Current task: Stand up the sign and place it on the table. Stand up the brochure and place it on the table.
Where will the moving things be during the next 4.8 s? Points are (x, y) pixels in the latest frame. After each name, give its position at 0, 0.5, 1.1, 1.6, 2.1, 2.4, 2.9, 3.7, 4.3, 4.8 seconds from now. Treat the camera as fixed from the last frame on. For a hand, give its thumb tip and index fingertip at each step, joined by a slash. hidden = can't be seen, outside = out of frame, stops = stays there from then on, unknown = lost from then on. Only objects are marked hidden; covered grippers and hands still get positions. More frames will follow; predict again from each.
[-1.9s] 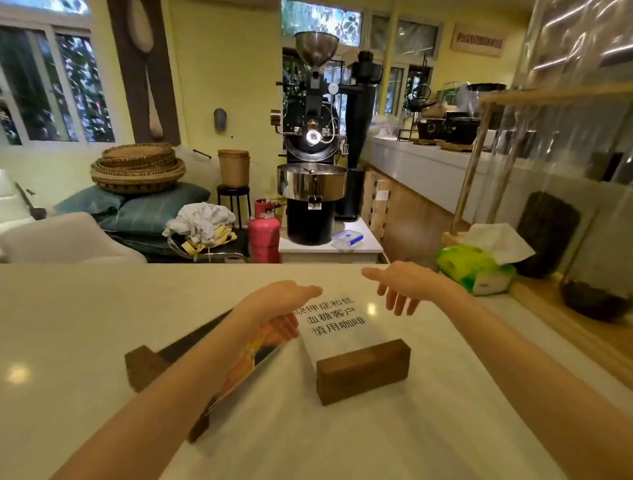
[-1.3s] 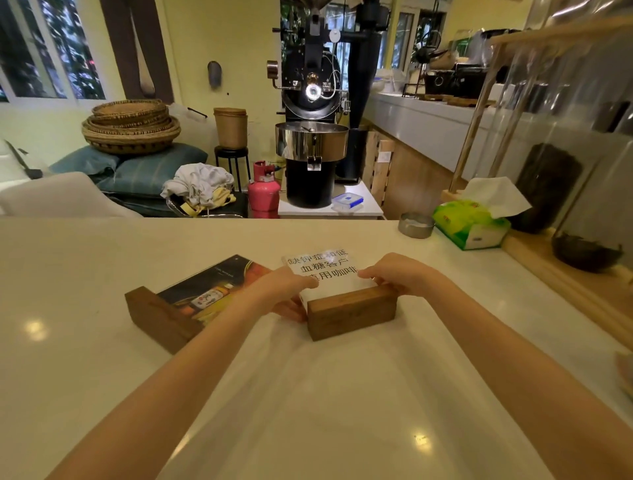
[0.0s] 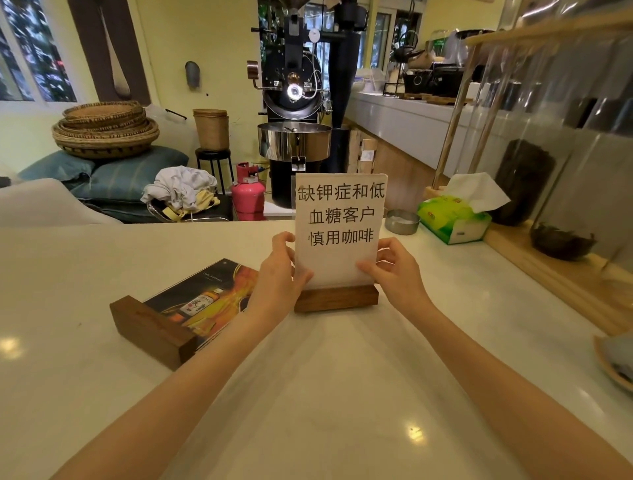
colorful brochure with wooden base: (195, 308) (195, 308) (195, 308) (197, 308) (199, 308) (199, 301) (207, 261) (204, 257) (199, 262) (196, 261)
left hand: (312, 268)/(296, 236) (313, 275)/(303, 255) (260, 261)/(262, 253) (191, 277)/(189, 276) (187, 294)/(185, 287) (185, 288)/(184, 280) (191, 256)/(191, 238) (197, 264)/(185, 237) (195, 264)/(184, 243) (219, 275)/(163, 216)
right hand: (359, 258)/(370, 248) (361, 266)/(372, 255) (287, 284)/(287, 289) (227, 312)/(224, 323) (220, 318)/(224, 318) (221, 308)/(225, 311) (230, 271)/(238, 272) (229, 280)/(238, 279) (227, 284)/(236, 279) (268, 288)/(267, 274)

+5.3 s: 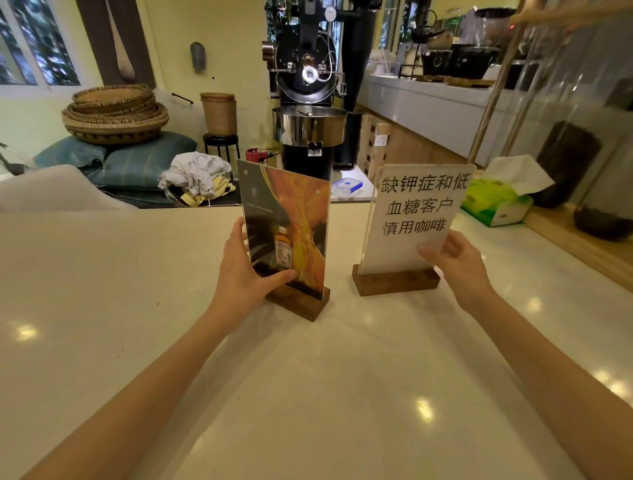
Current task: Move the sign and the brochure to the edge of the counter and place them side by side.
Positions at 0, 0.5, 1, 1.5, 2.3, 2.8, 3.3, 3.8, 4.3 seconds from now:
white text sign with wooden base: (410, 229) (428, 229) (522, 231) (600, 236) outside outside outside stops
colorful brochure with wooden base: (287, 239) (309, 230) (403, 214) (489, 207) (551, 203) (565, 200) (564, 201) (583, 193) (578, 194)
left hand: (299, 271)/(251, 214) (320, 262)/(278, 207) (407, 243)/(370, 194) (489, 235)/(456, 189) (538, 239)/(517, 186) (547, 234)/(536, 188) (548, 235)/(535, 196) (547, 235)/(531, 217) (547, 238)/(537, 231)
right hand: (418, 247)/(430, 229) (444, 255)/(442, 229) (535, 260)/(542, 234) (612, 264)/(616, 245) outside outside outside outside (607, 163)/(610, 160)

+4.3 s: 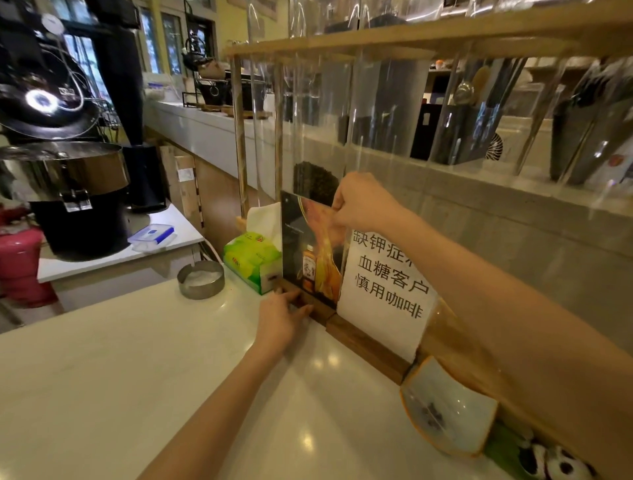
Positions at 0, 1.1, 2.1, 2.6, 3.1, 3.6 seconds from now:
left hand: (311, 302)/(303, 292) (318, 305)/(312, 292) (341, 324)/(344, 315) stops
right hand: (326, 220)/(330, 214) (330, 218)/(347, 225) (375, 234)/(380, 231) stops

